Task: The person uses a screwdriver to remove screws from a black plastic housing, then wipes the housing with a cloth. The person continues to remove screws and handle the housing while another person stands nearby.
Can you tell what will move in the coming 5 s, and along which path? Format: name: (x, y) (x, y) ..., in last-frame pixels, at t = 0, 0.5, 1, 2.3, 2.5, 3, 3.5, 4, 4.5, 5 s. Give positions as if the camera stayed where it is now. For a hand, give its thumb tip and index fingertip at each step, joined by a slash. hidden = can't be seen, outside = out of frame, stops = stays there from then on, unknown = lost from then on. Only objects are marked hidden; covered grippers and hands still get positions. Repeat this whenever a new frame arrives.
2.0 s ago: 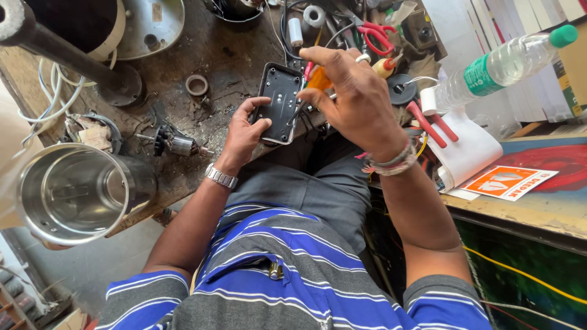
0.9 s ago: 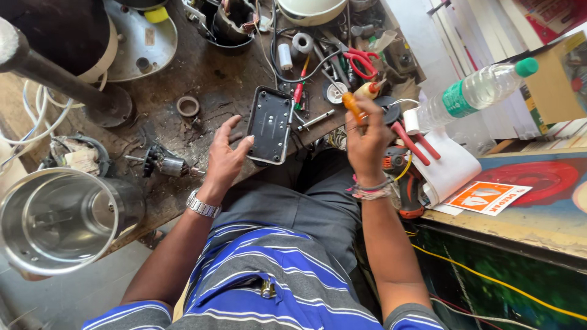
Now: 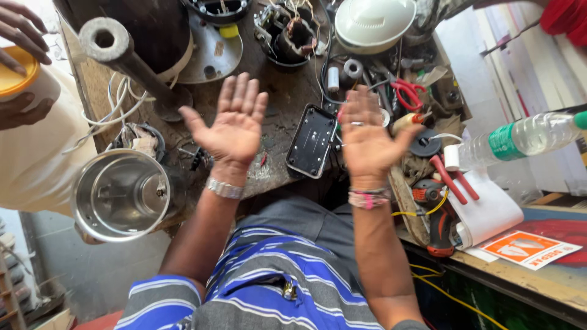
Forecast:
left hand: (179, 107)/(233, 74) (186, 108)/(239, 78) (197, 113)/(247, 85) (271, 133)/(308, 123) (269, 121)/(297, 109) (269, 114)/(286, 102) (263, 112)/(282, 101) (248, 112)/(275, 107) (301, 132)/(265, 96) (329, 167)/(317, 112)
right hand: (428, 124)/(375, 89) (424, 113)/(373, 89) (404, 123)/(353, 103) (300, 205)/(305, 189) (310, 148)/(315, 127) (308, 117)/(312, 100) (301, 124)/(306, 108) (295, 141)/(304, 133) (371, 200)/(376, 202) (355, 190)/(363, 177)

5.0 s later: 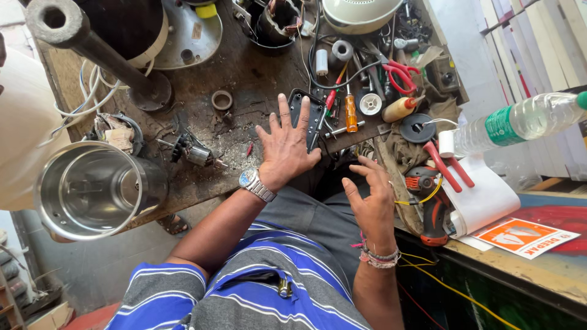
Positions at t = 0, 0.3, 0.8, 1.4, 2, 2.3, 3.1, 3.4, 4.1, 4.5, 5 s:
black plastic housing: (305, 119) (296, 123) (267, 100) (270, 106) (298, 143) (313, 139) (293, 104) (288, 104) stops
left hand: (318, 156)/(304, 97) (305, 155)/(276, 94) (246, 137)/(250, 78) (270, 137)/(271, 106) (285, 168)/(292, 139) (293, 173)/(295, 142) (294, 157)/(279, 121) (290, 154)/(284, 123) (293, 160)/(293, 121) (328, 194)/(323, 153) (336, 209)/(328, 145)
right hand: (345, 179)/(352, 166) (335, 178)/(343, 164) (330, 169)/(317, 142) (309, 187)/(305, 158) (337, 169)/(344, 146) (347, 163)/(356, 150) (306, 130)/(324, 121) (315, 156)/(327, 139) (301, 158)/(298, 122) (342, 116)/(353, 85) (320, 132)/(328, 113)

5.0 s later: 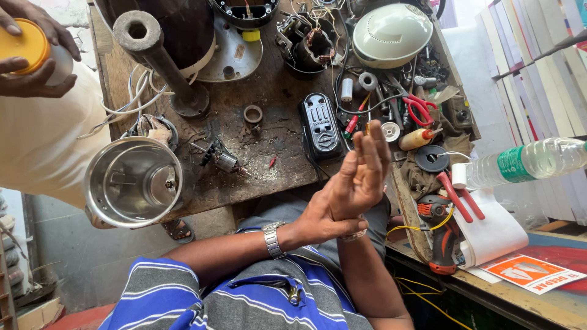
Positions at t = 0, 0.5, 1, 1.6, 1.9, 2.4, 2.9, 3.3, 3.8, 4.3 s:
left hand: (363, 226)/(359, 165) (356, 226)/(359, 202) (345, 206)/(339, 160) (350, 213)/(356, 182) (341, 200)/(341, 170) (326, 189)/(340, 171) (340, 210)/(352, 194) (296, 142)/(315, 120) (316, 115)/(318, 92) (291, 113)/(294, 98)
right hand: (356, 153)/(368, 137) (334, 157)/(332, 149) (351, 137)/(365, 115) (401, 118)/(381, 98) (386, 133)/(384, 125) (338, 144)/(322, 128) (335, 132)/(333, 123) (360, 122)/(364, 105) (325, 118)/(325, 99) (328, 117)/(330, 107)

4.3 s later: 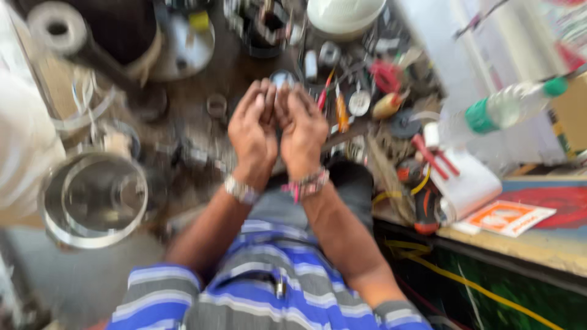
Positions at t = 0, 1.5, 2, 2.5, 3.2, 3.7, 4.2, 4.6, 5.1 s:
left hand: (256, 98)/(257, 82) (311, 193)/(316, 184) (299, 177)/(303, 169) (313, 184)/(313, 186) (220, 147)/(238, 118) (150, 174)/(78, 129) (80, 172)/(71, 174) (78, 150)/(71, 152) (97, 151)/(103, 151)
right hand: (294, 96)/(295, 85) (259, 95)/(264, 91) (269, 58)/(269, 62) (298, 37)/(301, 21) (275, 185)/(269, 165) (265, 200)/(259, 180) (268, 197)/(261, 180) (267, 198)/(262, 183) (263, 199)/(257, 186)

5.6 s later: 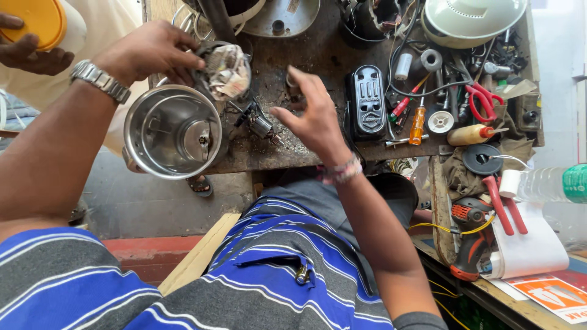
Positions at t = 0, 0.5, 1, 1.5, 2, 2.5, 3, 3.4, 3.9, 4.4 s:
crumpled off-white rag: (227, 72) (265, 89) (264, 90) (283, 81) (322, 55) (332, 56) (353, 58) (342, 65) (345, 70) (337, 65)
round dark metal motor bracket: (216, 69) (258, 81) (257, 79) (244, 75) (201, 78) (205, 85) stops
left hand: (198, 63)/(198, 52) (248, 74)/(245, 68) (249, 72)/(246, 65) (236, 61)/(235, 53) (180, 71)/(181, 68) (192, 47)/(188, 28) (337, 77)/(313, 25) (303, 43)/(323, 35) (329, 62)/(339, 43) (333, 51)/(329, 36)
right hand: (270, 111)/(289, 64) (270, 113)/(276, 60) (276, 97)/(284, 82) (311, 81)/(315, 73) (345, 68)/(348, 63) (354, 70)/(358, 66) (375, 72)/(371, 68) (358, 76)/(369, 59) (354, 78)/(357, 72) (337, 92)/(341, 61)

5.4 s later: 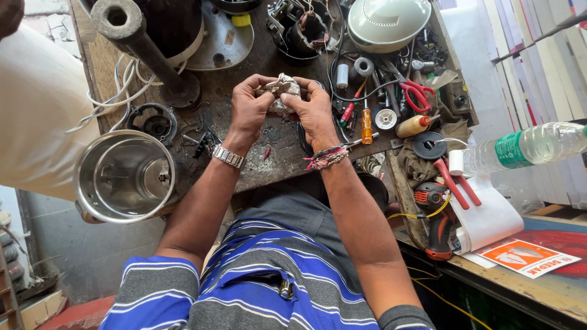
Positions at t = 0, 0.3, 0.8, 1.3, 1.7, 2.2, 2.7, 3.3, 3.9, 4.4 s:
crumpled off-white rag: (283, 93) (286, 89) (296, 89) (293, 91) (292, 96) (255, 84) (248, 60) (250, 64) (256, 68) (255, 66)
left hand: (274, 94)/(279, 81) (281, 108)/(278, 74) (285, 97)/(288, 83) (288, 99)/(280, 79) (287, 95)/(283, 96) (245, 77)/(240, 79) (239, 57)/(237, 55) (242, 62)/(240, 58) (246, 67)/(242, 66) (246, 65)/(244, 64)
right hand: (283, 96)/(291, 80) (294, 91)/(299, 77) (290, 86)/(297, 77) (293, 89)/(298, 78) (290, 94)/(297, 82) (296, 149)/(308, 127) (285, 166)/(293, 146) (300, 163)/(313, 143) (285, 124)/(310, 95) (271, 124)/(307, 86)

